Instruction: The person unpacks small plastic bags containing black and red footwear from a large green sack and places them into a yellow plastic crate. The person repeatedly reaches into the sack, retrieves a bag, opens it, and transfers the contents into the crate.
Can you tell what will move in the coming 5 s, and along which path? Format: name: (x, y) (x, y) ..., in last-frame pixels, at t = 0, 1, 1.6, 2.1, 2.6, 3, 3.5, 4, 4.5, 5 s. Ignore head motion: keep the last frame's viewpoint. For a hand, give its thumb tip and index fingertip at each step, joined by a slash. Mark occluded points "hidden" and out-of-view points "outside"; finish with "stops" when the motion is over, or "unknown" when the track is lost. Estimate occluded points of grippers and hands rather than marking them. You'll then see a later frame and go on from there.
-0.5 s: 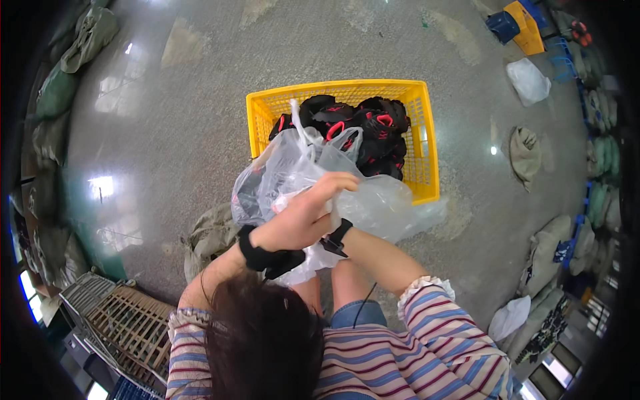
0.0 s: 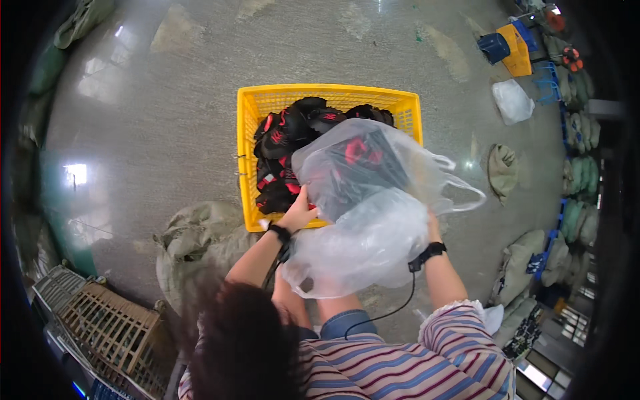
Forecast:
clear plastic bag with handles: (365, 165) (362, 170) (330, 160) (355, 174) (368, 222) (346, 245) (397, 275) (324, 321) (248, 324) (262, 298)
bunch of empty plastic bags: (360, 245) (347, 269) (351, 287) (359, 254) (433, 280) (442, 273) (464, 284) (414, 200) (411, 247) (385, 294)
left hand: (317, 213)/(299, 189) (298, 195)/(302, 197) (231, 133)/(255, 101) (293, 151)/(309, 140) (303, 212)/(303, 202) (327, 150)/(314, 153) (358, 260)/(362, 251) (267, 340)/(267, 334) (274, 381)/(273, 379) (269, 344)/(271, 347)
right hand: (418, 201)/(412, 201) (370, 227)/(372, 230) (355, 227)/(358, 224) (412, 210)/(416, 202) (438, 266)/(436, 258) (409, 312)/(414, 309) (444, 252)/(447, 235) (379, 260)/(369, 256) (379, 274)/(370, 271) (380, 307)/(349, 303)

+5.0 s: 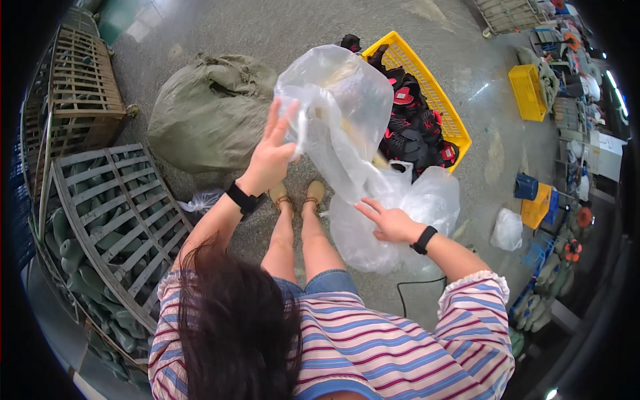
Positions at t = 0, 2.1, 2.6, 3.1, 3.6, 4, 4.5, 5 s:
clear plastic bag with handles: (335, 112) (265, 199) (218, 217) (304, 165) (367, 230) (355, 264) stops
large green woven sack: (210, 118) (210, 118) (210, 118) (210, 118) (210, 118) (210, 118) (209, 114) (203, 133)
left hand: (291, 150)/(292, 152) (303, 236)/(312, 228) (315, 229)/(323, 212) (229, 216)/(247, 189) (340, 220)/(345, 213) (233, 117)/(233, 109) (166, 155)/(165, 160) (188, 123)/(188, 118)
right hand: (381, 229)/(363, 201) (325, 191)/(334, 180) (242, 205)/(247, 182) (323, 158)/(329, 148) (394, 253)/(394, 251) (317, 174)/(316, 169) (240, 131)/(231, 120) (252, 169)/(251, 168)

